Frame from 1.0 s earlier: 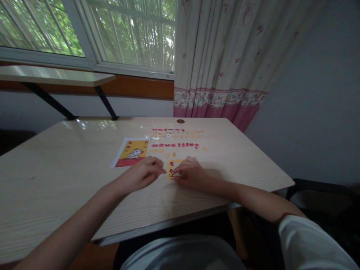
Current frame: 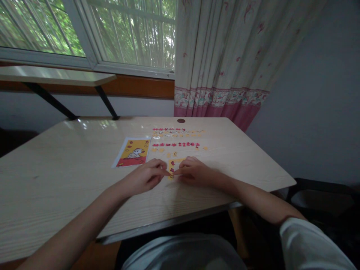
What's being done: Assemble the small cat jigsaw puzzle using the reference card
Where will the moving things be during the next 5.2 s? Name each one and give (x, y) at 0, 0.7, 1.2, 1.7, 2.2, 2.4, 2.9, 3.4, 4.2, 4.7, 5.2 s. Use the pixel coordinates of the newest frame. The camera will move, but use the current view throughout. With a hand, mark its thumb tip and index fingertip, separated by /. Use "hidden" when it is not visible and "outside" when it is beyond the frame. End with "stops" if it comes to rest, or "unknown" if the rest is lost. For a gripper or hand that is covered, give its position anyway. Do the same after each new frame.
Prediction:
yellow puzzle piece with small dark mark: (175, 154) (175, 154) (175, 154) (175, 154) (177, 153) (177, 155) (187, 160) (182, 158) (193, 158) (194, 169) (194, 168)
left hand: (160, 176)/(171, 177) (159, 175)/(172, 178) (160, 174)/(172, 178) (159, 171)/(170, 172) (159, 170)/(169, 171) (159, 170)/(169, 171) (173, 164)/(179, 165) (179, 158)/(179, 161) (173, 160)/(176, 161) (183, 174)/(191, 171) (186, 176)/(192, 172)
right hand: (180, 178)/(174, 175) (194, 166)/(191, 160) (194, 165)/(191, 161) (180, 153)/(175, 154) (179, 155)/(179, 153) (179, 155)/(178, 153) (188, 162)/(190, 159) (185, 161)/(185, 156) (196, 161)/(195, 157) (196, 172)/(196, 168) (197, 172)/(196, 168)

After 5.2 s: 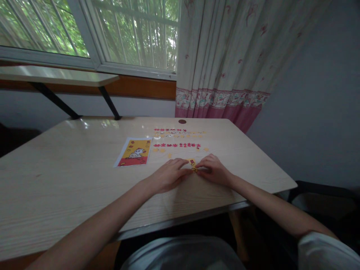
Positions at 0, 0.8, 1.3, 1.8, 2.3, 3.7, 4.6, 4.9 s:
partly assembled yellow puzzle border: (188, 160) (188, 160) (188, 160) (188, 160) (188, 160) (180, 156) stops
yellow puzzle piece with dark outline: (173, 177) (173, 177) (173, 177) (173, 177) (173, 177) (170, 170) stops
left hand: (186, 177)/(193, 173) (186, 177)/(193, 173) (187, 176)/(193, 172) (168, 161)/(171, 156) (164, 160)/(170, 157) (170, 169)/(172, 158) (169, 167)/(170, 159) (167, 165)/(169, 159)
right hand: (198, 173)/(196, 169) (199, 172)/(197, 171) (199, 172)/(197, 172) (197, 166)/(195, 166) (193, 168)/(190, 161) (190, 162)/(187, 156) (208, 141)/(207, 140) (211, 142)/(209, 142)

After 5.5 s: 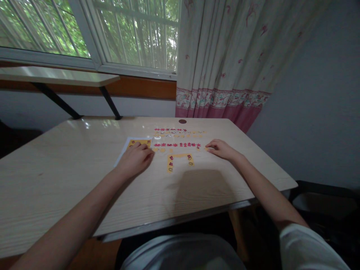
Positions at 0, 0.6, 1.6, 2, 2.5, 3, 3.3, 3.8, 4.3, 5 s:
plain yellow puzzle piece: (163, 150) (163, 150) (171, 152) (180, 157) (186, 153) (193, 156) (193, 167) stops
left hand: (154, 155)/(151, 157) (158, 153)/(159, 150) (167, 152)/(168, 154) (176, 158)/(176, 159) (173, 159)/(174, 161) (165, 161)/(167, 159) (166, 162)/(167, 159) (166, 162)/(167, 160) (167, 164)/(167, 160) (169, 165)/(168, 159)
right hand: (208, 150)/(206, 148) (208, 149)/(205, 148) (201, 148)/(198, 146) (182, 163)/(182, 158) (188, 156)/(187, 152) (195, 160)/(194, 156) (195, 171)/(194, 167) stops

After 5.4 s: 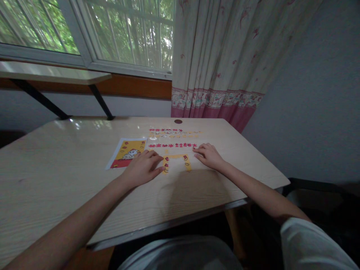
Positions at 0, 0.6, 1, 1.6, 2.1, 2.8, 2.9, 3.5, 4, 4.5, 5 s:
yellow puzzle piece with red patch: (195, 150) (196, 154) (196, 155) (183, 169) (181, 165) (190, 158) (190, 167) (189, 173) stops
left hand: (164, 167)/(163, 160) (164, 167)/(163, 160) (165, 162)/(165, 160) (179, 171)/(180, 172) (178, 166)/(179, 169) (165, 163)/(166, 162) (167, 166)/(168, 163) (180, 185)/(187, 176) (181, 184)/(187, 174) (181, 184)/(187, 174) (175, 176)/(180, 170)
right hand: (195, 155)/(193, 151) (197, 155)/(199, 154) (198, 156)/(199, 154) (184, 169)/(185, 168) (185, 168)/(185, 162) (194, 161)/(196, 157) (193, 165)/(194, 162) (193, 175)/(193, 171) (193, 174)/(194, 173) (193, 174)/(195, 174) (195, 164)/(196, 165)

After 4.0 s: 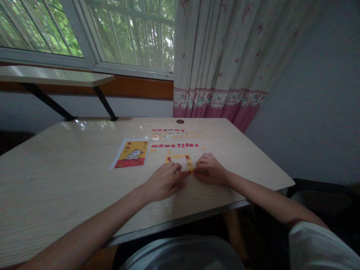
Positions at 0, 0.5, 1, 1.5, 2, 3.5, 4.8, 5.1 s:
plain yellow puzzle piece: (169, 151) (169, 151) (169, 151) (169, 151) (166, 152) (160, 152) (164, 155) (172, 169)
left hand: (183, 184)/(189, 174) (183, 184)/(190, 174) (178, 176)/(182, 170) (166, 153)/(170, 152) (164, 151)/(166, 153) (158, 154)/(159, 155) (162, 156)/(159, 161) (169, 170)/(165, 173)
right hand: (195, 175)/(196, 173) (195, 174)/(197, 174) (197, 164)/(198, 165) (199, 159)/(200, 160) (199, 158)/(200, 159) (183, 156)/(181, 157) (168, 155)/(168, 153) (178, 169)/(178, 167)

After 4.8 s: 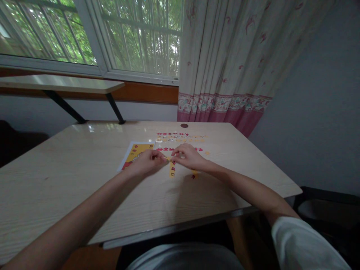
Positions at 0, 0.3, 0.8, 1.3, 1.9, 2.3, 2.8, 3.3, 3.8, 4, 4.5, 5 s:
yellow puzzle piece with dark outline: (173, 175) (173, 175) (173, 175) (173, 175) (173, 175) (173, 175) (173, 175) (173, 175) (173, 175) (173, 175) (174, 169) (175, 166)
yellow puzzle piece with red patch: (194, 177) (194, 177) (194, 177) (194, 177) (194, 177) (194, 177) (194, 177) (194, 177) (194, 177) (194, 177) (194, 172) (194, 169)
plain yellow puzzle piece: (169, 159) (176, 173) (178, 171) (192, 150) (176, 176) (173, 180) (173, 178) (173, 179) (173, 178) (173, 178) (173, 173) (174, 171)
left hand: (167, 160)/(164, 164) (174, 174)/(170, 177) (176, 173)/(174, 175) (162, 171)/(166, 168) (163, 173)/(167, 174) (164, 181)/(168, 184) (164, 181)/(168, 184) (165, 182)/(171, 182) (167, 178)/(172, 175) (168, 178)/(174, 174) (171, 175)/(175, 169) (167, 169)/(169, 162)
right hand: (172, 159)/(173, 157) (182, 173)/(182, 171) (182, 171)/(182, 171) (197, 151)/(196, 151) (180, 175)/(181, 175) (176, 179)/(178, 180) (178, 179)/(178, 178) (179, 179)/(177, 180) (191, 170)/(186, 167) (196, 169)/(191, 161) (195, 168)/(190, 160) (199, 160)/(195, 155)

